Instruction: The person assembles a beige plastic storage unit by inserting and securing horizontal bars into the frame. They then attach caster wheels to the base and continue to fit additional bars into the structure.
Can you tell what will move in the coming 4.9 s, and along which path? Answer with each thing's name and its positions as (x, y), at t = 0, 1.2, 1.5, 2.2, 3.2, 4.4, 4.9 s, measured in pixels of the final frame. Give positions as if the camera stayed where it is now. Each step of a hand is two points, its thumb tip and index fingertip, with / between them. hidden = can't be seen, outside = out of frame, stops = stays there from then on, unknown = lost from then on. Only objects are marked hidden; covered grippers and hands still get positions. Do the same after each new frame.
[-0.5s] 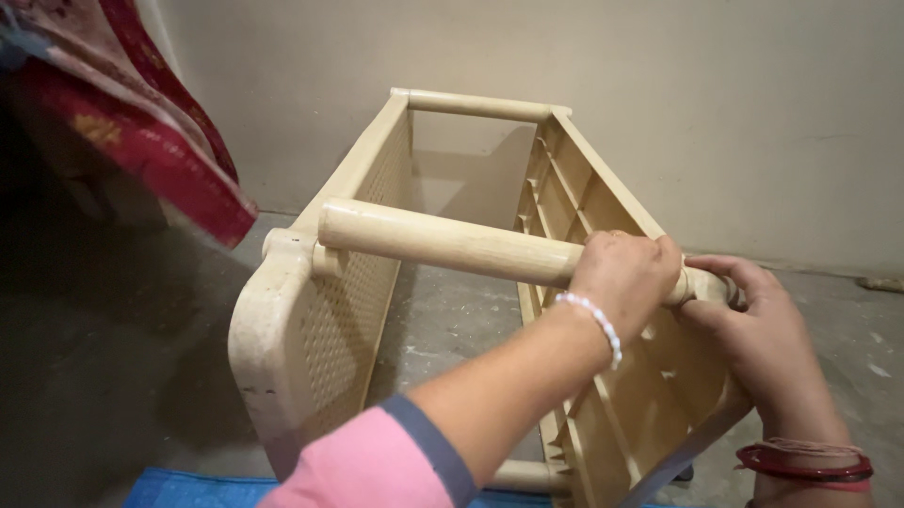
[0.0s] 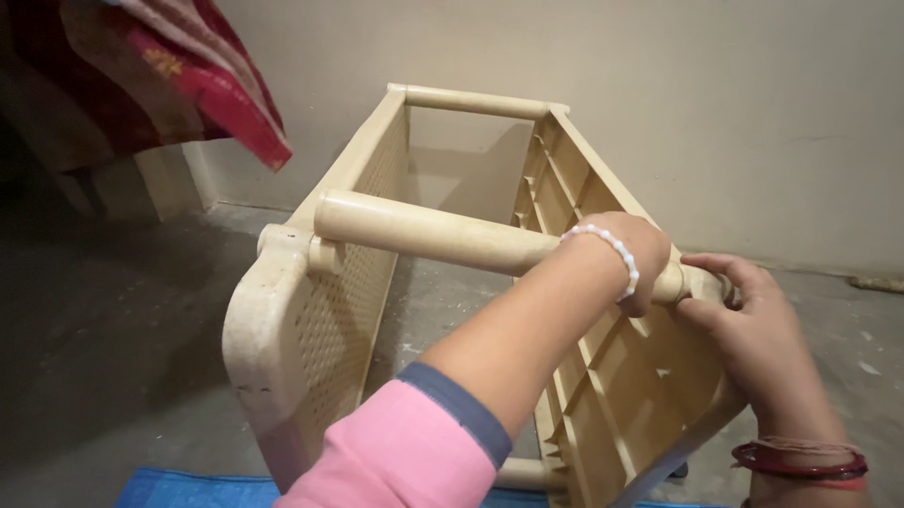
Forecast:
left hand: (622, 306)/(625, 289) (627, 301)/(634, 282) (631, 305)/(640, 280) (651, 281)/(650, 273) (650, 276)/(650, 271) (644, 284)/(644, 268) (641, 292)/(642, 275)

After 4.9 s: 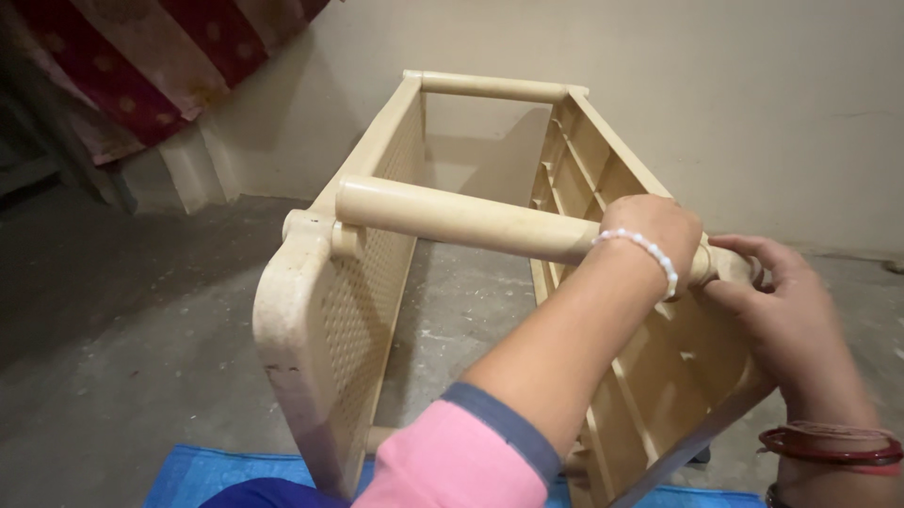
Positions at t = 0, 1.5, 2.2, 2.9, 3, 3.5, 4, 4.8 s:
left hand: (670, 271)/(671, 253) (655, 268)/(661, 253) (664, 250)/(666, 242) (662, 272)/(698, 228) (659, 294)/(692, 234) (657, 291)/(693, 227) (668, 297)/(681, 231) (636, 238)/(659, 232)

